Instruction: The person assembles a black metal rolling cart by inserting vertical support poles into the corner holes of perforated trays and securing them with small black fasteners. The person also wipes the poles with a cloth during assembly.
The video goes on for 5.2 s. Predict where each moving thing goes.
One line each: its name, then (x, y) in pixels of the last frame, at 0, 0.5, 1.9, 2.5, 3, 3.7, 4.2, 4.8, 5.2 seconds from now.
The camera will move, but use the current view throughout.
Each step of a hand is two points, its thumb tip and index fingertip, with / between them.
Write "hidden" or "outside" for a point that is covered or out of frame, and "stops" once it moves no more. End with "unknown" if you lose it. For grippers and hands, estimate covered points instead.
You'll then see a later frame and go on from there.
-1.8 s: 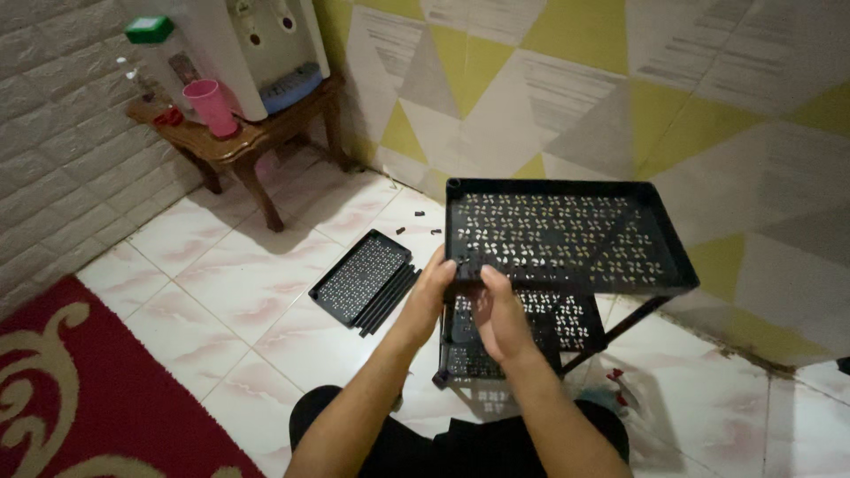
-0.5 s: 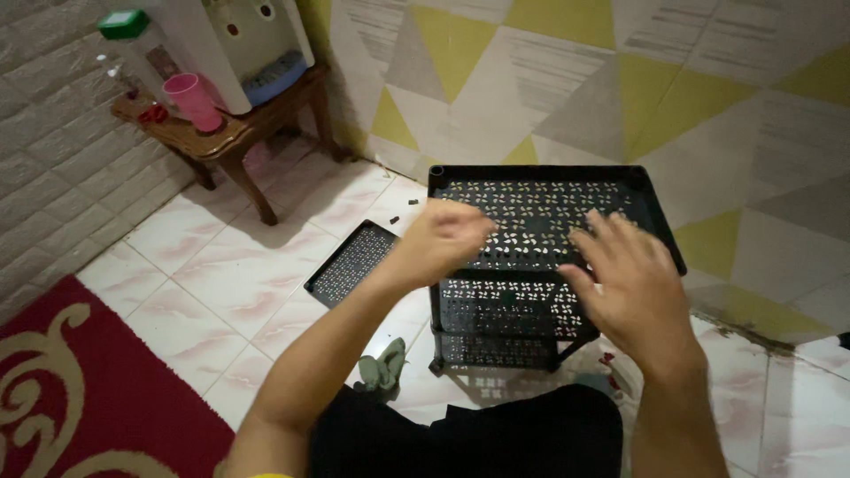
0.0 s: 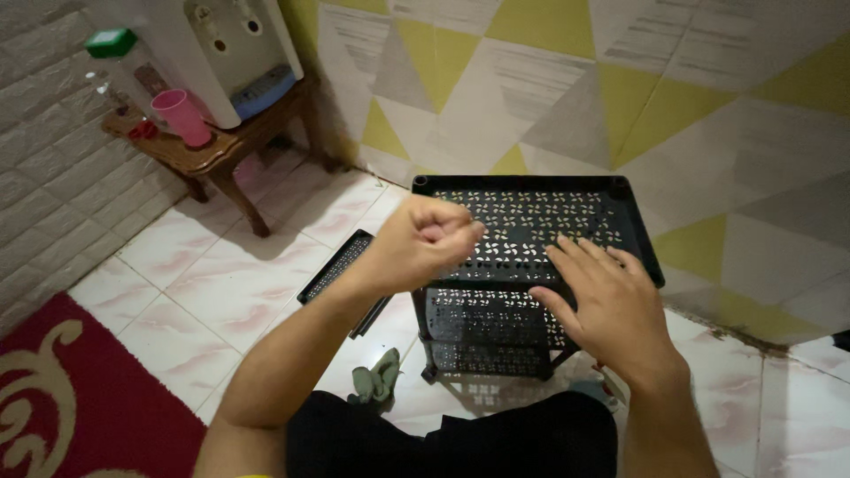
black three-tier rolling cart: (511, 279) (508, 278) (499, 289) (503, 291) (507, 268) (529, 221) (541, 218) stops
left hand: (482, 235)/(434, 253) (478, 243)/(441, 260) (376, 254)/(388, 227) (400, 268)/(409, 249) (428, 293)/(425, 272) (456, 233)/(454, 217) (361, 310)/(353, 288) (372, 334)/(370, 333) (372, 331)/(371, 329)
right hand: (536, 292)/(553, 246) (524, 303)/(544, 254) (647, 269)/(622, 265) (624, 313)/(596, 307) (567, 329)/(573, 315) (579, 273)/(585, 267) (516, 311)/(531, 295) (397, 346)/(400, 331) (419, 365)/(420, 349)

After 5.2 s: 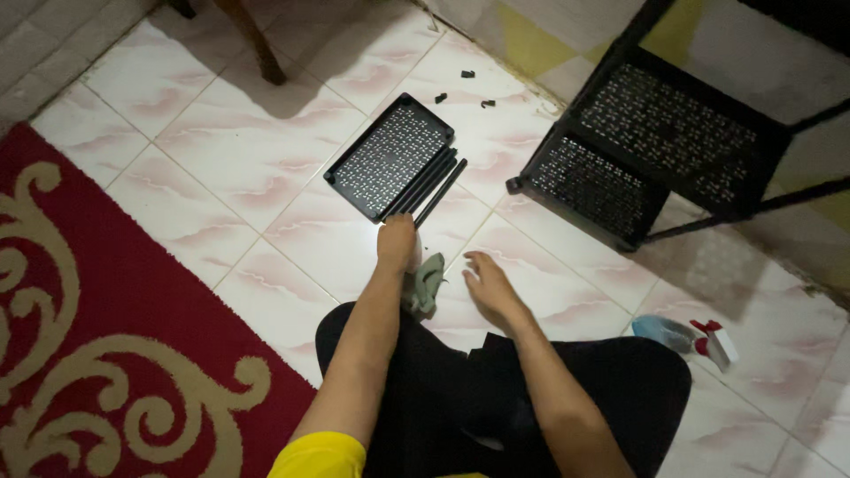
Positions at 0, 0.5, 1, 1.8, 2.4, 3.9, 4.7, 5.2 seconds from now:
black support pole: (438, 195) (478, 210) (491, 248) (476, 226) (487, 229) (469, 218) (393, 207) (435, 204)
blue spray bottle: (680, 337) (680, 337) (665, 326) (514, 269) (506, 275) (614, 276) stops
green cloth: (425, 284) (425, 284) (425, 284) (425, 284) (425, 284) (425, 284) (415, 289) (472, 244)
left hand: (409, 227)/(408, 224) (453, 243)/(451, 247) (467, 282)/(465, 282) (452, 260)/(458, 265) (452, 255)/(456, 259) (438, 255)/(451, 261) (379, 251)/(394, 253) (412, 244)/(425, 248)
right hand: (466, 273)/(467, 256) (632, 301)/(662, 267) (662, 302)/(680, 281) (504, 255)/(514, 239) (482, 256)/(488, 254) (623, 262)/(641, 248) (411, 320)/(411, 301) (508, 228)/(503, 228)

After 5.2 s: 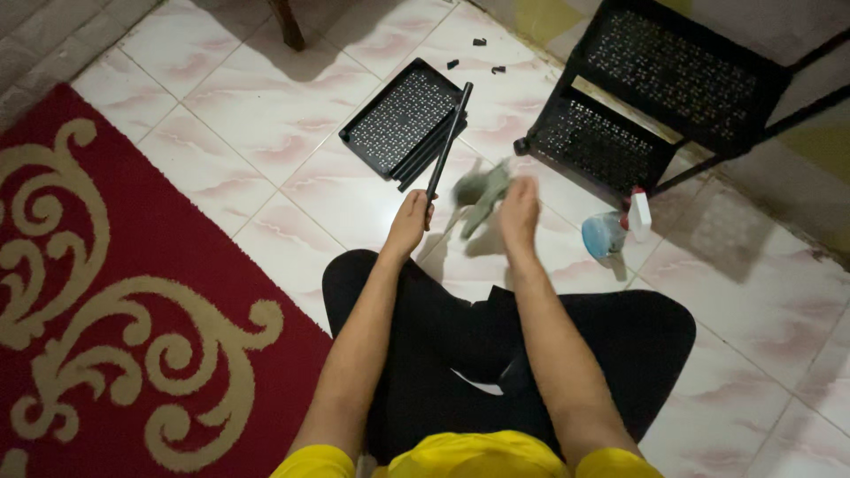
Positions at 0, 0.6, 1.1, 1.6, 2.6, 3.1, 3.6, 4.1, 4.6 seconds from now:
black support pole: (446, 149) (489, 186) (493, 215) (495, 217) (508, 206) (507, 231) (494, 210) (480, 226) (488, 203)
green cloth: (481, 195) (478, 202) (502, 195) (483, 207) (473, 227) (533, 182) (462, 248) (496, 182) (495, 197)
left hand: (423, 195)/(435, 200) (465, 247)/(458, 230) (458, 247)/(468, 256) (468, 274)/(461, 269) (468, 262)/(461, 247) (475, 267)/(478, 263) (448, 263)/(457, 256) (465, 262)/(455, 258) (458, 254)/(457, 247)
right hand: (516, 177)/(511, 179) (469, 220)/(493, 209) (515, 198)/(503, 187) (482, 202)/(486, 203) (475, 234)/(474, 224) (547, 166)/(528, 175) (462, 251)/(450, 243) (502, 176)/(499, 182) (501, 217)/(505, 203)

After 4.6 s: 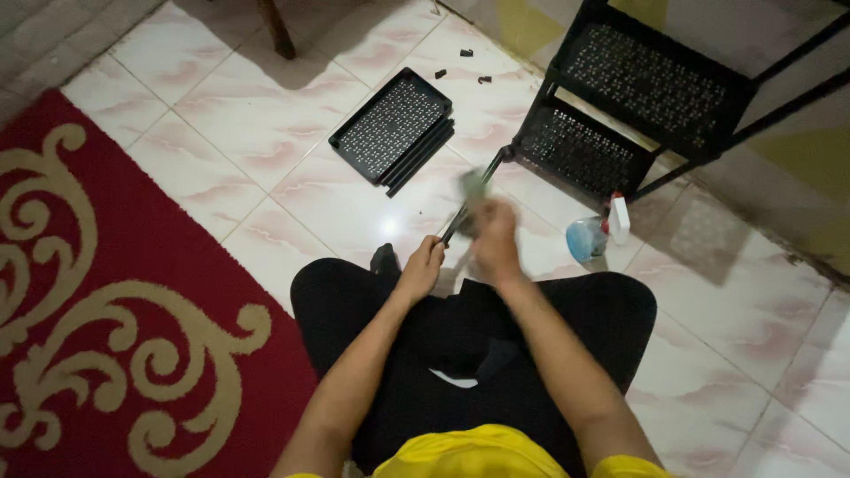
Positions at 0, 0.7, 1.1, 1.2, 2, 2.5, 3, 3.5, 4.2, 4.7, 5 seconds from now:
black support pole: (469, 203) (476, 212) (456, 186) (485, 207) (487, 223) (480, 210) (485, 207) (470, 219) (467, 216) (481, 206) (473, 217)
green cloth: (473, 197) (543, 158) (445, 222) (453, 241) (497, 201) (458, 248) (453, 245) (470, 208) (548, 172) (446, 237) (472, 196)
left hand: (440, 252)/(440, 247) (443, 251)/(448, 255) (438, 248)/(440, 239) (446, 252)/(446, 245) (454, 261)/(455, 274) (453, 258)/(457, 263) (443, 256)/(448, 274) (455, 261)/(443, 259) stops
right hand: (478, 215)/(483, 202) (541, 177)/(546, 182) (448, 251)/(446, 239) (472, 249)/(468, 246) (504, 201)/(486, 209) (470, 215)/(464, 211) (458, 235)/(445, 240) (476, 194)/(472, 200) (554, 168)/(566, 167) (453, 239)/(450, 224) (481, 184)/(490, 171)

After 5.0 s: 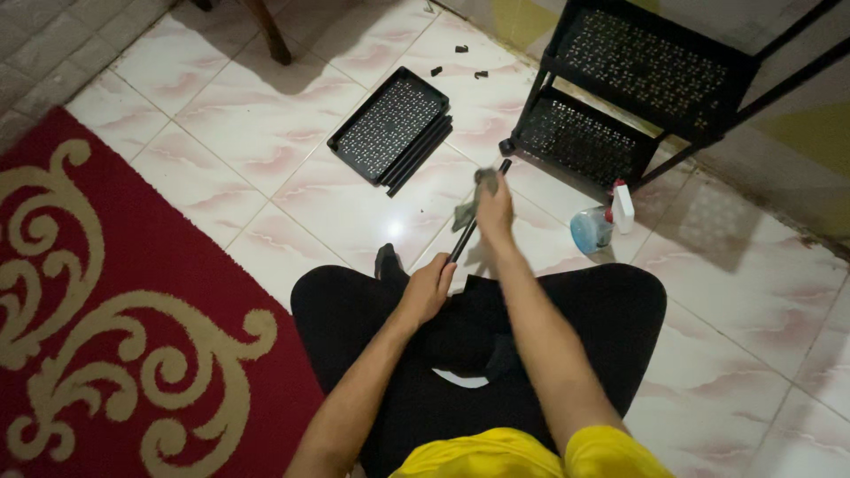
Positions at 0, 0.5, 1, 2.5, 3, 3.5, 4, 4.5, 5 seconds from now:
black support pole: (475, 218) (470, 209) (478, 223) (415, 193) (442, 191) (493, 223) (496, 243) (432, 193) (409, 169)
green cloth: (475, 195) (540, 176) (495, 183) (538, 246) (424, 234) (484, 217) (516, 203) (532, 199) (456, 190)
left hand: (454, 265)/(451, 259) (442, 262)/(444, 262) (450, 267)/(451, 265) (393, 224)/(388, 224) (434, 249)/(435, 229) (456, 267)/(453, 253) (459, 272)/(460, 279) (416, 234)/(423, 241) (399, 218)/(412, 227)
right hand: (483, 183)/(493, 169) (550, 178)/(541, 170) (496, 178)/(493, 171) (536, 249)/(546, 231) (425, 255)/(425, 217) (503, 211)/(488, 212) (517, 220)/(505, 217) (537, 201)/(546, 188) (441, 225)/(438, 197)

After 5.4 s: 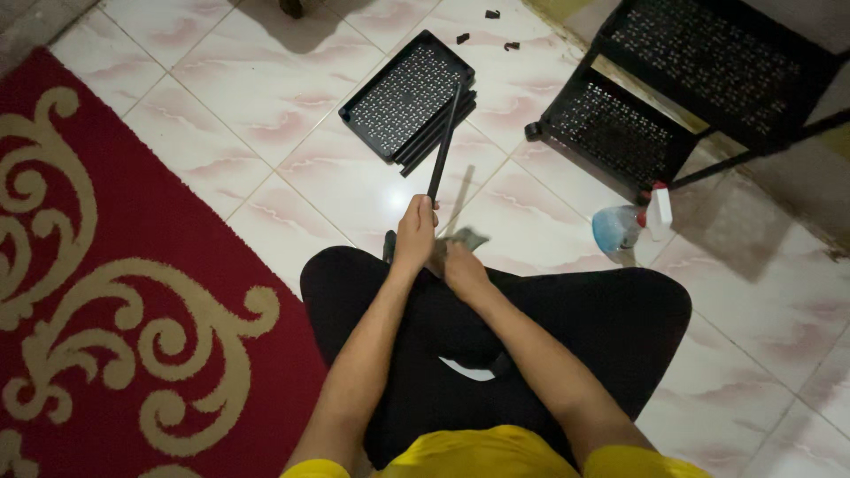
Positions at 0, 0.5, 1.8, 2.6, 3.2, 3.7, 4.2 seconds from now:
black support pole: (445, 143) (508, 212) (516, 232) (520, 258) (512, 225) (513, 210) (479, 192)
green cloth: (462, 242) (466, 233) (470, 271) (483, 302) (501, 227) (555, 173) (457, 215)
left hand: (425, 199)/(435, 209) (468, 264)/(467, 262) (457, 273)/(458, 271) (485, 343)/(480, 319) (474, 267)/(472, 271) (474, 236)/(462, 240) (439, 204)/(428, 200)
right hand: (447, 262)/(446, 245) (488, 223)/(486, 213) (496, 276)/(475, 260) (479, 319)/(487, 290) (509, 216)/(499, 212) (573, 163)/(553, 160) (489, 214)/(468, 187)

